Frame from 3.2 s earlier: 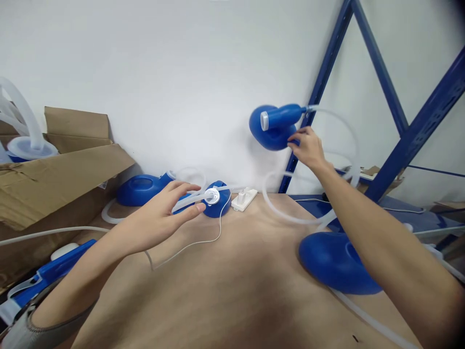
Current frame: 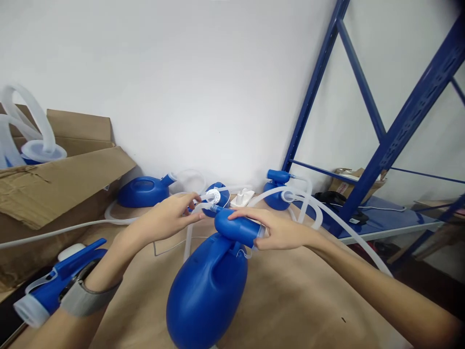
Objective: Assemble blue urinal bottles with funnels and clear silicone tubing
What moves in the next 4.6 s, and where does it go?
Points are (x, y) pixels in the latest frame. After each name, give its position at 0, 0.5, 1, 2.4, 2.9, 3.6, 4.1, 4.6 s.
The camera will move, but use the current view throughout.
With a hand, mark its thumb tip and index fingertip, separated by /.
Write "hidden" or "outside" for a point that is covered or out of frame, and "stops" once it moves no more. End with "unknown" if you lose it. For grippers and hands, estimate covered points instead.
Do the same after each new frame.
blue urinal bottle: (207, 291) (207, 285) (215, 282) (231, 279) (227, 282) (231, 282) (234, 284) (241, 280)
blue funnel with handle: (237, 227) (216, 217) (221, 218) (228, 217) (228, 220) (230, 220) (231, 219) (238, 220)
clear silicone tube: (334, 217) (280, 282) (280, 282) (294, 288) stops
left hand: (208, 214)/(205, 205) (198, 199)/(196, 208) (204, 199)/(199, 209) (199, 209)/(199, 213) (219, 219)/(214, 215) (220, 219)/(205, 221) (219, 217)/(197, 223) unknown
right hand: (252, 245)/(227, 219) (223, 232)/(205, 206) (227, 235)/(209, 205) (233, 233)/(214, 206) (232, 240)/(218, 209) (231, 239)/(219, 212) (233, 236)/(221, 213) (245, 239)/(227, 207)

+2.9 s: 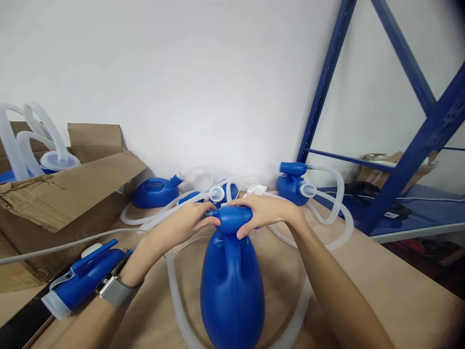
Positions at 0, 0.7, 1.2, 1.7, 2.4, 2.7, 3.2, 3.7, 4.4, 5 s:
blue urinal bottle: (232, 289) (236, 288) (239, 290) (246, 287) (249, 278) (248, 280) (226, 287) (229, 285) (209, 277) (211, 277)
blue funnel with handle: (234, 219) (235, 219) (237, 218) (245, 219) (245, 212) (236, 211) (221, 213) (222, 208) (212, 201) (214, 202)
clear silicone tube: (303, 301) (303, 298) (304, 298) (310, 299) (320, 300) stops
clear cap with strap: hidden hidden hidden hidden (271, 204) (261, 200) (240, 200) (249, 198) (236, 210) hidden
translucent silicone funnel sleeve: hidden hidden hidden hidden (268, 203) (257, 200) (237, 204) (237, 198) (225, 190) (228, 190)
left hand: (223, 219)/(218, 215) (224, 219)/(210, 221) (223, 216)/(201, 223) unknown
right hand: (237, 241)/(224, 208) (237, 240)/(224, 211) (239, 237)/(227, 212) (252, 240)/(232, 205) (259, 223)/(248, 197) (248, 214)/(246, 198) (229, 192)/(230, 197) (245, 182)/(247, 187) (235, 228)/(230, 208) (229, 226)/(239, 224)

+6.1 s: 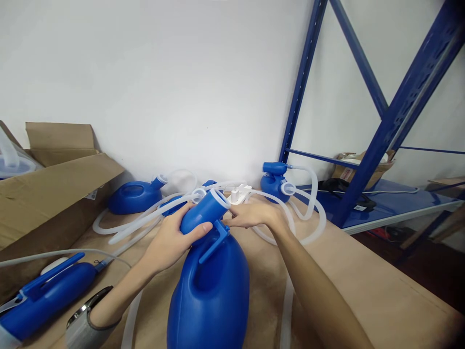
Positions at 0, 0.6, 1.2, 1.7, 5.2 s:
blue urinal bottle: (210, 294) (199, 291) (194, 290) (192, 289) (174, 315)
blue funnel with handle: (203, 213) (198, 209) (197, 214) (185, 206) (222, 259)
translucent silicone funnel sleeve: (219, 198) (216, 192) (217, 203) (207, 190) (228, 196)
left hand: (213, 220)/(207, 210) (207, 217)/(200, 203) (207, 227)/(195, 202) (197, 219)/(186, 196) (220, 258)/(221, 257)
right hand: (219, 228)/(218, 216) (217, 233)/(214, 225) (224, 196)/(221, 202) (205, 202)/(212, 212) (221, 176)/(224, 183)

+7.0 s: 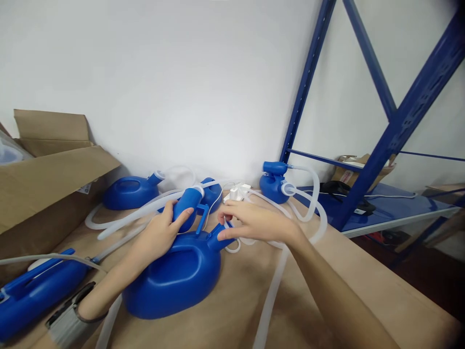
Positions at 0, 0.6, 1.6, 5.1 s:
blue urinal bottle: (174, 275) (174, 271) (175, 272) (202, 240)
right hand: (217, 230)/(226, 227) (223, 220)/(240, 231) (220, 215)/(225, 233) (236, 197)/(234, 203)

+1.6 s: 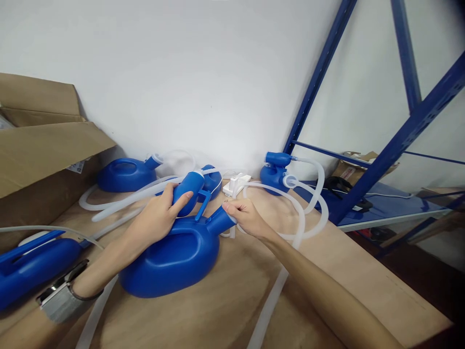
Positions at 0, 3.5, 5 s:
blue urinal bottle: (173, 257) (201, 227) (190, 237)
blue funnel with handle: (187, 192) hidden (113, 267)
right hand: (221, 202)/(225, 221) (239, 185)/(236, 192) (231, 205)/(238, 208)

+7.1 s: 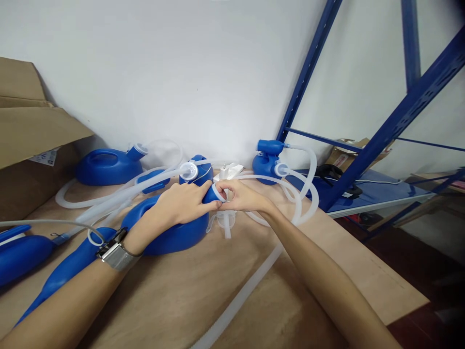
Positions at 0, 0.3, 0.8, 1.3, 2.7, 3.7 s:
blue urinal bottle: (171, 230) (170, 230) (162, 226) (161, 224) stops
left hand: (218, 201)/(209, 189) (216, 200)/(208, 193) (218, 202)/(212, 193) (215, 201)/(211, 206) (221, 201)/(214, 191) (222, 204)/(215, 190)

